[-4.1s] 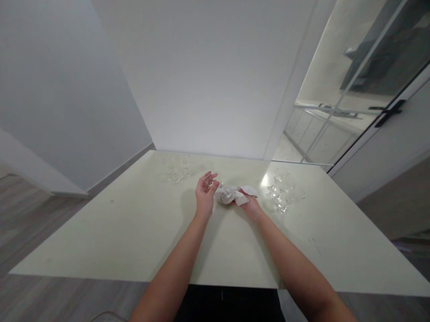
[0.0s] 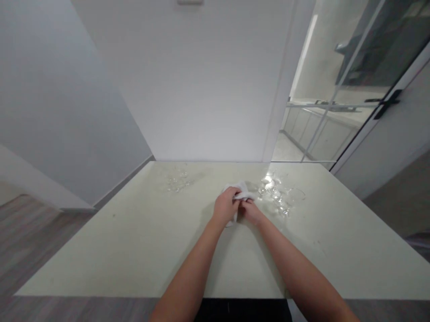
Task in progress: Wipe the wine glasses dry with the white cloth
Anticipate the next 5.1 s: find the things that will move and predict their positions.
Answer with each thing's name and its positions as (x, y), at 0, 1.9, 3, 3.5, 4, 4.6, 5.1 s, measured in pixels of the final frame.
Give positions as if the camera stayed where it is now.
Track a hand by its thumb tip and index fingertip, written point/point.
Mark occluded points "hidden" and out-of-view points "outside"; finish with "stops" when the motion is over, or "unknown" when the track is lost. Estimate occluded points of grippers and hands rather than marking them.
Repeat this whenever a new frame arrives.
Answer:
white cloth: (238, 193) (239, 204) (240, 207) (244, 207) (241, 207) (237, 206) (235, 211)
clear wine glass: (172, 183) (230, 214) (233, 202) (233, 201) (233, 201) (227, 207) (227, 204)
left hand: (239, 201)/(243, 196) (234, 204)/(234, 204) (229, 197)/(228, 200) (232, 203)/(229, 200) (229, 203)/(228, 197) (223, 199)/(219, 200) (220, 195)/(219, 194)
right hand: (233, 197)/(230, 196) (240, 196)/(241, 196) (242, 197)/(244, 196) (245, 193)/(242, 196) unknown

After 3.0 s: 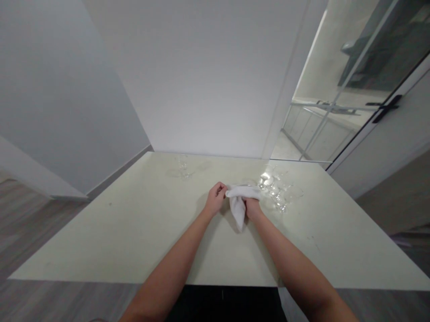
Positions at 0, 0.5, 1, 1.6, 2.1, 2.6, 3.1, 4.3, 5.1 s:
white cloth: (239, 202) (242, 202) (240, 201) (236, 200) (233, 205) (244, 205) (244, 209) hidden (234, 207)
clear wine glass: (232, 196) (232, 196) (233, 195) (227, 201) (227, 198) (230, 202) (229, 204) (230, 201) (227, 194)
left hand: (228, 191)/(227, 195) (231, 198)/(228, 194) (229, 197)/(227, 192) (222, 193)/(218, 194) (220, 189)/(218, 188) (219, 186)/(217, 195) (216, 184)/(216, 195) (235, 195)/(233, 194) (229, 190)/(227, 182)

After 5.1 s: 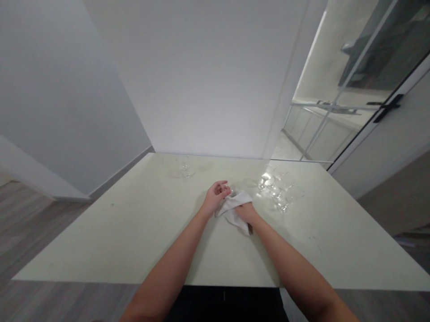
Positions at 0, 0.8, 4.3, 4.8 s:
clear wine glass: (228, 194) (218, 185) (274, 202) hidden
left hand: (230, 191)/(228, 183) (220, 185)/(214, 177) (277, 216)/(267, 200) (189, 166)/(167, 163)
right hand: (232, 204)/(227, 199) (240, 194)/(237, 191) unknown

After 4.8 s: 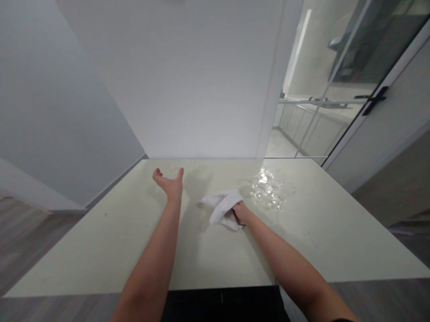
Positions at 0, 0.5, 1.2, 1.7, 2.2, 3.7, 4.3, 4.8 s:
white cloth: (222, 207) (226, 206) (231, 205) (231, 207) (230, 209) (230, 209) (231, 217) (231, 201)
clear wine glass: (172, 174) (194, 177) (222, 204) (221, 200) (223, 199) (223, 195) (220, 195) (215, 191)
left hand: (182, 170)/(160, 169) (198, 177)/(196, 174) (225, 201)/(225, 208) (214, 187)/(215, 198) (217, 192)/(216, 195) (226, 195)/(223, 187) (221, 191)/(221, 184) (218, 189)/(210, 180)

